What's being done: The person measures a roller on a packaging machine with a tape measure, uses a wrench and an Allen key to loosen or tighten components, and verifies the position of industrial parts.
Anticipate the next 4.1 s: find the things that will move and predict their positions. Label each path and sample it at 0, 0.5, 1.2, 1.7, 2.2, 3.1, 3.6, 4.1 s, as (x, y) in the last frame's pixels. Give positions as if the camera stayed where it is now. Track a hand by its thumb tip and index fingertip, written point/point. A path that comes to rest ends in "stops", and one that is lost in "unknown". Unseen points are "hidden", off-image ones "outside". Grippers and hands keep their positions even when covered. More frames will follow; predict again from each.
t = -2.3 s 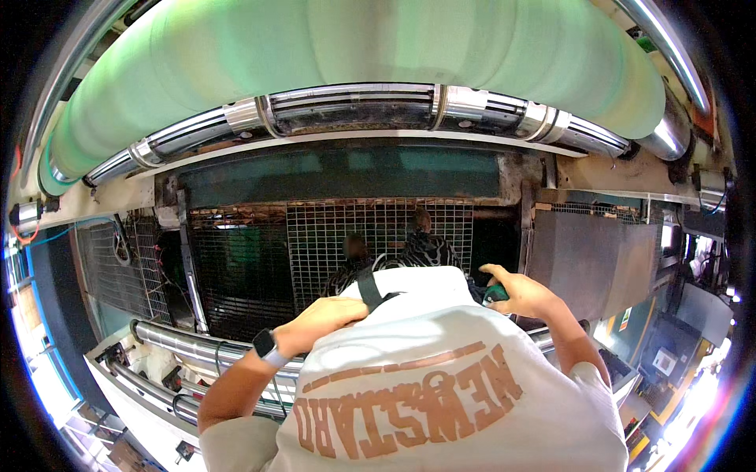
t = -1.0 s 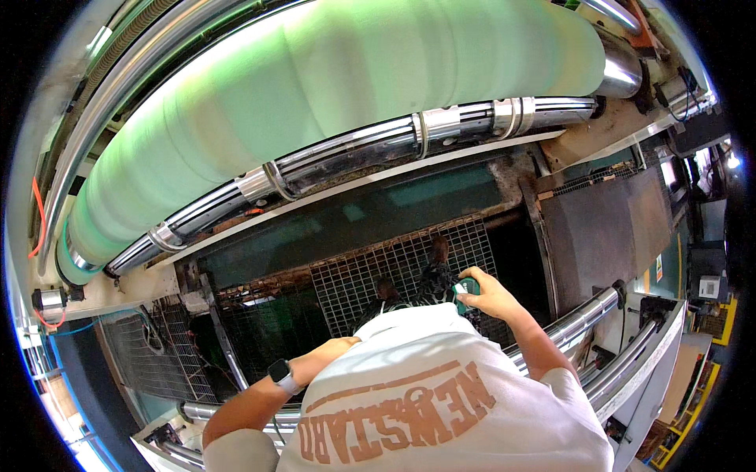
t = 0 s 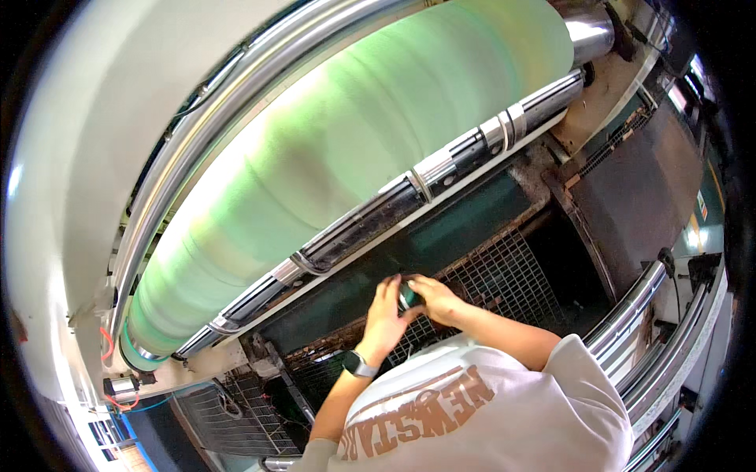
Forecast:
green tape measure: (409, 296) (417, 271) (322, 368) (330, 389) (350, 367) (540, 219) hidden hidden
left hand: (419, 309)/(397, 277) (396, 259)/(425, 262) (328, 373)/(328, 356) (337, 399)/(338, 381) (358, 362)/(360, 359) (554, 211)/(551, 211) (617, 163)/(614, 161) (664, 140)/(660, 141)
right hand: (412, 281)/(402, 280) (439, 279)/(442, 257) (342, 371)/(350, 369) (336, 388)/(341, 380) (413, 367)/(421, 361) (542, 277)/(539, 289) (617, 198)/(613, 206) (663, 163)/(657, 165)

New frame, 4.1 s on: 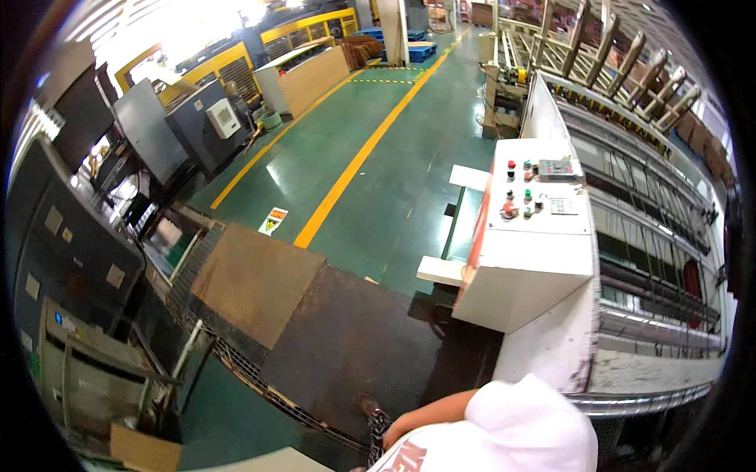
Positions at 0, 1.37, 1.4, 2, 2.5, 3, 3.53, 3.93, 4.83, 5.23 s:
green tape measure: hidden hidden hidden hidden (425, 64) (457, 59) (474, 66) (445, 66) (417, 79) (385, 100)
left hand: (352, 463)/(353, 464) (334, 135)/(330, 137) (338, 126)/(335, 128) (381, 109)/(379, 113) (427, 63)/(426, 65) (459, 59)/(459, 60) (477, 70)/(480, 70) (479, 69)/(482, 72) (417, 75)/(415, 79) (383, 99)/(381, 105)
right hand: (386, 452)/(387, 451) (426, 195)/(427, 198) (430, 196)/(429, 198) (445, 79)/(445, 81) (472, 65)/(473, 67) (480, 77)/(481, 76) (470, 65)/(475, 67) (447, 63)/(446, 69) (418, 80)/(417, 85) (382, 98)/(379, 100)

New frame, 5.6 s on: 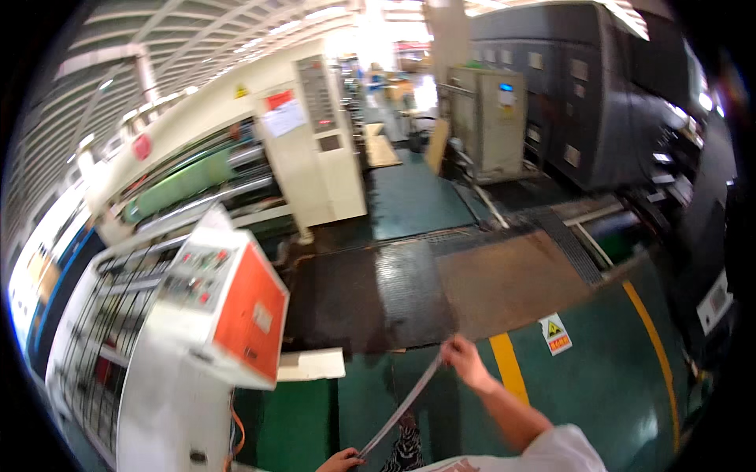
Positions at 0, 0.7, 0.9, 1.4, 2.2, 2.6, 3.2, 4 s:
green tape measure: (356, 459) (337, 252) (314, 238) (270, 210) (202, 216) (172, 240) (158, 217) (172, 212)
left hand: (361, 459)/(364, 457) (341, 245)/(344, 251) (311, 232)/(317, 235) (265, 209)/(268, 208) (199, 216)/(202, 216) (172, 238)/(173, 240) (160, 216)/(160, 218) (176, 209)/(175, 211)
right hand: (446, 349)/(447, 351) (428, 164)/(420, 169) (342, 182)/(342, 187) (307, 187)/(309, 190) (236, 211)/(238, 211) (201, 225)/(203, 227) (168, 213)/(167, 216) (197, 203)/(196, 206)

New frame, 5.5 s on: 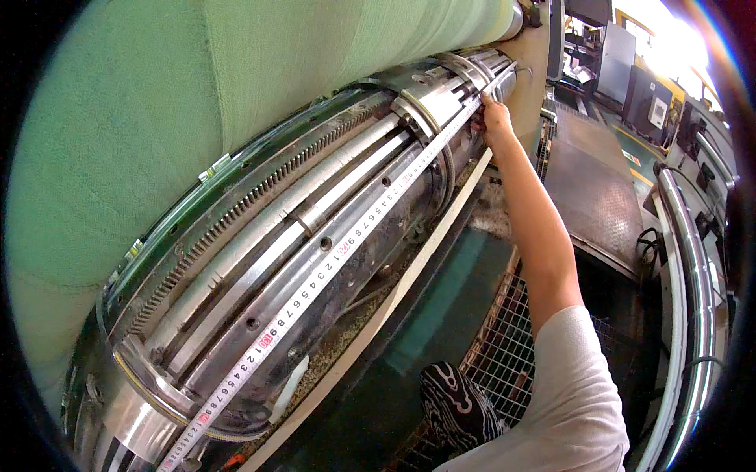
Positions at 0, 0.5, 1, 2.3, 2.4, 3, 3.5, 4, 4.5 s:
green tape measure: (177, 455) (134, 467) (194, 383) hidden hidden hidden hidden hidden hidden
adjustable wrench: hidden hidden hidden hidden hidden (467, 219) (566, 167) (579, 88) (563, 67)
steel roller shaft with collars: (301, 242) (305, 259) (306, 260) (464, 94) stops
right hand: (482, 91)/(478, 101) (479, 98)/(466, 108) (490, 85)/(482, 87) (410, 231)/(411, 230) (410, 236)/(411, 235) (444, 213)/(441, 210) (580, 169)/(578, 185) (579, 86)/(579, 91) (564, 65)/(566, 70)

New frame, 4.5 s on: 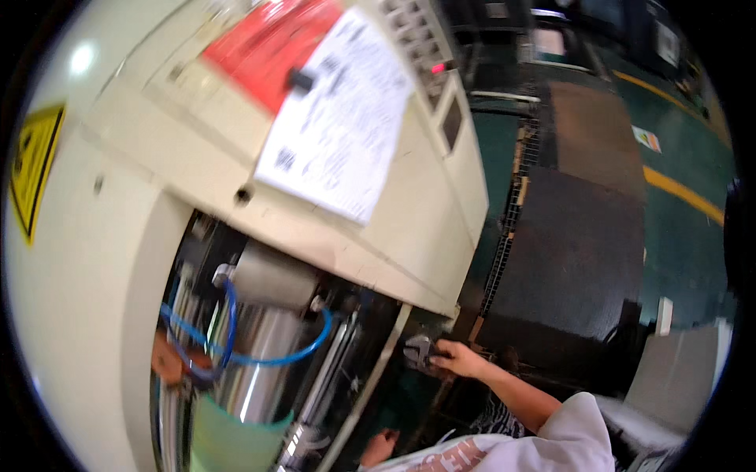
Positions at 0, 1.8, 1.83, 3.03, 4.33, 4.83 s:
adjustable wrench: (431, 358) (462, 340) (461, 338) (423, 305) (428, 299) (425, 299)
left hand: (398, 432)/(394, 432) (308, 438)/(291, 431) (309, 439)/(291, 431) (319, 443)/(297, 436) (322, 443)/(300, 436) (324, 439)/(299, 437)
right hand: (432, 360)/(438, 361) (442, 344)/(449, 337) (442, 343)/(449, 336) (396, 306)/(403, 300) (396, 290)/(402, 287) (388, 290)/(398, 290)

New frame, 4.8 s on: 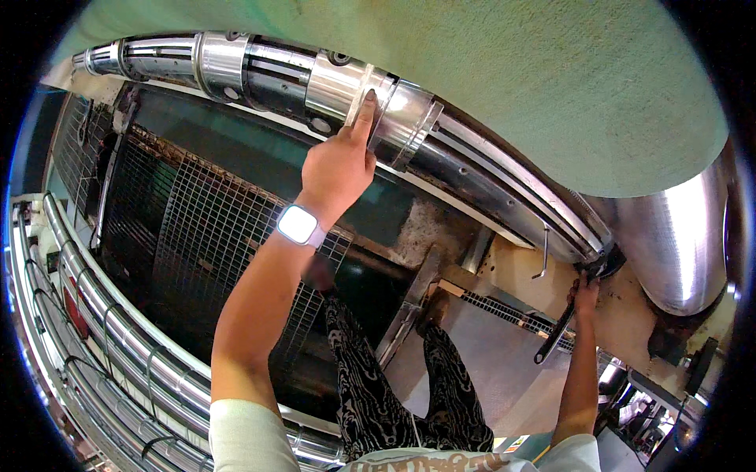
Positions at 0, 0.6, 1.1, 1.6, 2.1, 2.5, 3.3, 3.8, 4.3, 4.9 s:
adjustable wrench: (567, 315) (567, 305) (566, 302) (559, 298) (577, 312) stops
Allen key: (545, 254) (545, 254) (545, 254) (541, 255) (539, 269) (578, 293) (584, 258) (581, 267) (566, 275) (605, 293)
steel roller shaft with collars: (280, 77) (280, 77) (286, 90) (279, 83) (339, 95) stops
left hand: (364, 155)/(367, 96) (371, 164)/(360, 107) (416, 225)/(413, 210) (529, 265)/(528, 250) (530, 264)/(532, 258) (568, 306)/(560, 297) (455, 286)/(450, 278) (434, 292)/(429, 287) (452, 304)/(448, 299) (506, 325)/(502, 316)
right hand: (584, 270)/(581, 282) (566, 287)/(563, 295) (564, 279)/(561, 290) (550, 282)/(547, 294) (557, 297)/(566, 292) (526, 295)/(531, 289) (578, 250)/(573, 250) (567, 260)/(557, 262) (567, 267)/(565, 268) (608, 310)/(605, 305)

